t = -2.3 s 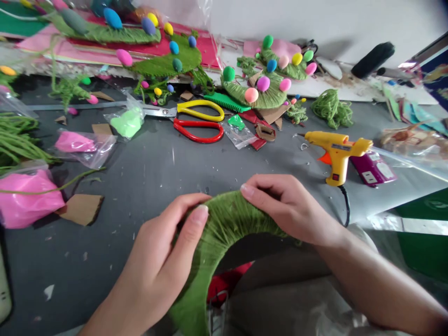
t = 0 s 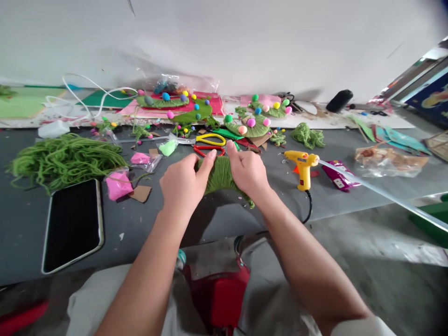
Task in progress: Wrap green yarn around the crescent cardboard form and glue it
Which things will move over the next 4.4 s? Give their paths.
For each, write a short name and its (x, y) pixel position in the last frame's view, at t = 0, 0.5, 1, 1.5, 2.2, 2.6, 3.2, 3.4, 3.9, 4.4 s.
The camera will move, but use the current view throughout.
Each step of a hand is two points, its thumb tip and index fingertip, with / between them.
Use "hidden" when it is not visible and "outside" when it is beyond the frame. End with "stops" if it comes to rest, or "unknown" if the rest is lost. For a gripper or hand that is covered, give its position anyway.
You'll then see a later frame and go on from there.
plain green yarn-wrapped crescent: (218, 175) (210, 164) (209, 148) (210, 158) (199, 127) (210, 160) (200, 208) (201, 207) (203, 211) (202, 213)
left hand: (212, 154)/(197, 176) (196, 149)/(186, 173) (178, 147)/(174, 173) (187, 148)/(179, 176) (183, 154)/(182, 156) (203, 166)/(206, 162) (207, 168)/(205, 168) (208, 168)/(206, 168) (209, 169)/(208, 170) (214, 172)/(212, 171)
right hand: (225, 144)/(236, 171) (236, 143)/(249, 170) (248, 135)/(256, 163) (242, 134)/(251, 162) (250, 141)/(249, 139) (256, 139)/(254, 140) (233, 160)/(233, 145) (233, 159)/(229, 154) (228, 162)/(226, 157) (225, 161)/(220, 163)

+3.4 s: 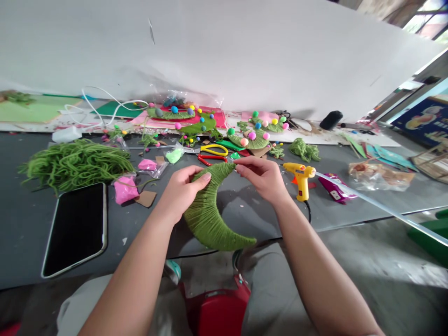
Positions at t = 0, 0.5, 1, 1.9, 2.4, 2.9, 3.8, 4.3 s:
plain green yarn-wrapped crescent: (203, 215) (204, 219) (204, 221) (205, 195) (205, 190) (259, 126) stops
left hand: (215, 175)/(212, 175) (216, 176)/(214, 177) (220, 178)/(218, 178) (191, 155)/(193, 156) (191, 159)/(186, 155) (206, 165)/(198, 157) (190, 164)/(194, 153) (211, 176)/(207, 165)
right hand: (238, 167)/(235, 163) (234, 170)/(231, 165) (232, 168)/(225, 170) (231, 202)/(225, 200) (231, 195)/(228, 193) (236, 157)/(238, 152) (254, 155)/(253, 152) (253, 155)/(264, 151)

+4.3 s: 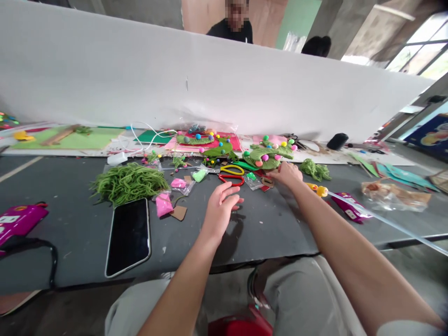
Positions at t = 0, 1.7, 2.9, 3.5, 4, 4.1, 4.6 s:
cardboard scrap with curved cutout: hidden (238, 204) (239, 207) (213, 201) (201, 197) stops
small flat cardboard piece: hidden hidden hidden (251, 171) (242, 216) stops
left hand: (239, 194)/(233, 184) (236, 200)/(233, 193) (236, 203)/(237, 197) (211, 198)/(215, 194) (232, 207)/(229, 197) (234, 211)/(231, 203) (233, 206)/(236, 204)
right hand: (268, 174)/(277, 170) (277, 155)/(275, 156) (261, 172)/(262, 168) (273, 172)/(281, 176) (258, 206)/(258, 213) (258, 206)/(258, 212) (241, 228)/(239, 210)

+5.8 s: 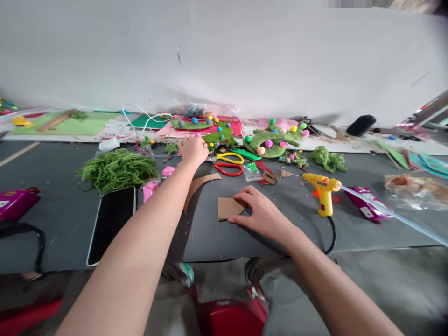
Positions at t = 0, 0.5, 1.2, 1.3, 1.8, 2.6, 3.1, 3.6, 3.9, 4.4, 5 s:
small flat cardboard piece: (230, 208) (229, 208) (230, 208) (230, 209) (230, 209) (230, 208) (230, 209) (230, 209) (230, 209) (232, 197) hidden
small green yarn star with beads: hidden hidden (207, 146) (208, 148) (215, 170) (213, 163) (220, 173) (219, 173) (215, 176) (218, 187) (221, 193)
green yarn crescent with colored balls: (219, 135) (219, 135) (220, 139) (220, 140) (217, 152) (220, 152) (219, 157) stops
left hand: (203, 145)/(205, 147) (202, 140)/(202, 145) (208, 147)/(207, 150) (208, 148)/(207, 151) (210, 174)/(209, 171) (209, 162)/(209, 162) (214, 172)/(214, 167) (223, 175)/(220, 171) (214, 171)/(212, 178) (216, 188)/(217, 181) (223, 197)/(222, 189)
right hand: (231, 218)/(234, 201) (230, 218)/(233, 203) (231, 218)/(233, 203) (231, 218)/(233, 203) (231, 218)/(233, 203) (231, 218)/(234, 203) (231, 218)/(234, 202) (231, 218)/(234, 202) (230, 218)/(235, 204) (225, 206)/(227, 187) (228, 196)/(223, 190)

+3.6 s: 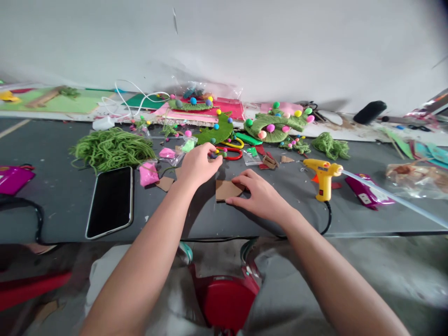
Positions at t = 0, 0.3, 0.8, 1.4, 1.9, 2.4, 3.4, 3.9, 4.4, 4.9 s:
small flat cardboard piece: (227, 190) (228, 191) (230, 180) hidden hidden (220, 182) (220, 182) (221, 183) (223, 179) (221, 183)
small green yarn star with beads: (218, 155) (214, 157) (216, 168) (219, 174) stops
left hand: (222, 157)/(218, 154) (212, 152)/(210, 160) (214, 169)/(215, 162) (221, 178)/(220, 171) (218, 187)/(216, 173) (212, 184)/(214, 178) (213, 187)/(213, 166) (217, 190)/(211, 169) (214, 191)/(220, 175) (213, 189)/(213, 172)
right hand: (228, 199)/(232, 185) (228, 200)/(232, 186) (223, 188)/(225, 170) (226, 177)/(221, 172) (223, 179)/(221, 176) (230, 175)/(223, 174) (233, 178)/(226, 174) (233, 179)/(226, 174) (233, 180)/(226, 175) (230, 182)/(225, 174)

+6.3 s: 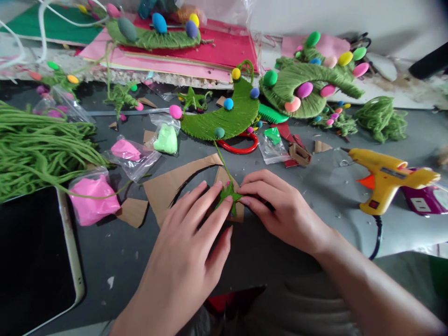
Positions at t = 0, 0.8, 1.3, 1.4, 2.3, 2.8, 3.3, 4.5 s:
left hand: (222, 230)/(234, 199) (227, 224)/(236, 194) (227, 213)/(220, 187) (224, 212)/(219, 189) (220, 212)/(217, 192) (215, 217)/(212, 186) (223, 225)/(229, 204) (235, 225)/(237, 213)
right hand: (249, 200)/(238, 196) (248, 200)/(240, 197) (247, 199)/(233, 179) (245, 202)/(232, 189) (242, 202)/(234, 193) (245, 204)/(227, 199) (251, 206)/(226, 199) (273, 194)/(265, 187)

